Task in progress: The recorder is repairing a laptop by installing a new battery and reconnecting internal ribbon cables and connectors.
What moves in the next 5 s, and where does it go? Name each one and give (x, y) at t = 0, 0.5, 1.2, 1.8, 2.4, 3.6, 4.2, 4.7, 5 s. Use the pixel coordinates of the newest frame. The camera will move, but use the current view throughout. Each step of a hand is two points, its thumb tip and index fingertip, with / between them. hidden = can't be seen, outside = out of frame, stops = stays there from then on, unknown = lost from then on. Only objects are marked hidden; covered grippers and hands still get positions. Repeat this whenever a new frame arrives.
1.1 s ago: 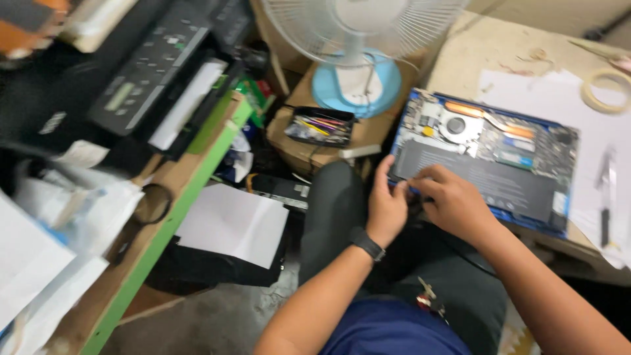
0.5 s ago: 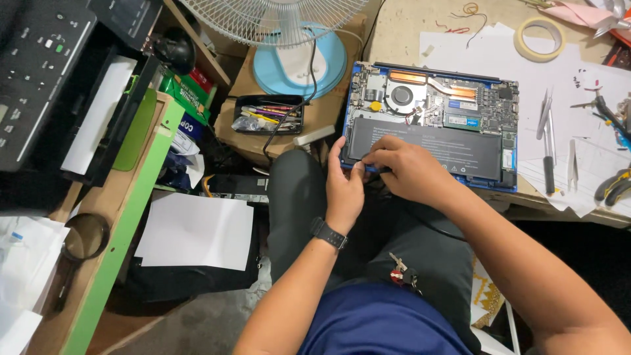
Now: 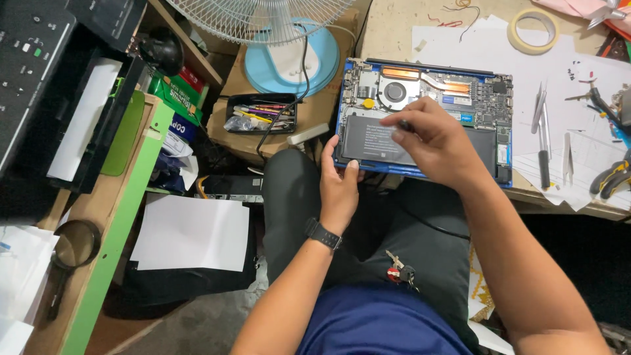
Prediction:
small black precision screwdriver: (402, 125) (399, 133) (389, 137) (372, 145) (370, 142) (477, 42) (480, 30) (456, 59) (464, 60)
left hand: (357, 162)/(339, 136) (357, 162)/(339, 136) (356, 163)/(339, 136) (363, 167)/(339, 137) (364, 166)/(340, 136) (363, 164)/(343, 137) (355, 167)/(345, 150) (356, 165)/(344, 148) (353, 160)/(344, 142)
right hand: (396, 137)/(387, 120) (395, 137)/(413, 99) (382, 143)/(392, 109) (369, 146)/(358, 114) (368, 148)/(358, 115) (460, 46)/(457, 37) (469, 36)/(468, 33) (456, 62)/(457, 65) (461, 64)/(463, 67)

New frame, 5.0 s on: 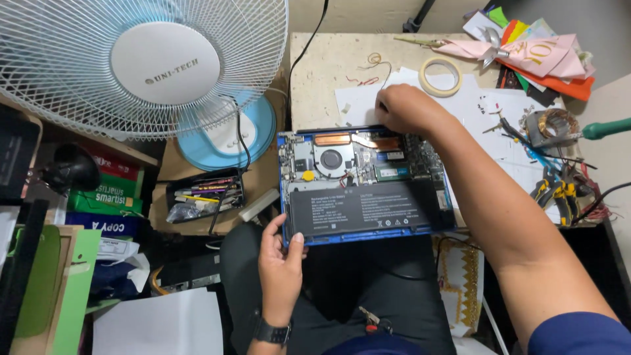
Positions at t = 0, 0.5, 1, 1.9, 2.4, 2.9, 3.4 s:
small black precision screwdriver: (383, 107) (455, 155) (468, 185) (363, 182) (362, 186) (361, 195) (357, 202)
left hand: (300, 236)/(287, 217) (288, 242)/(270, 218) (296, 245)/(279, 223) (290, 256)/(285, 242) (263, 276)/(259, 263) (296, 341)/(265, 310) (287, 350)/(235, 328)
right hand: (381, 112)/(384, 113) (440, 161)/(440, 160) (458, 187)/(455, 183) (359, 187)/(358, 184) (357, 189)/(355, 186) (358, 197)/(355, 191) (360, 203)/(349, 194)

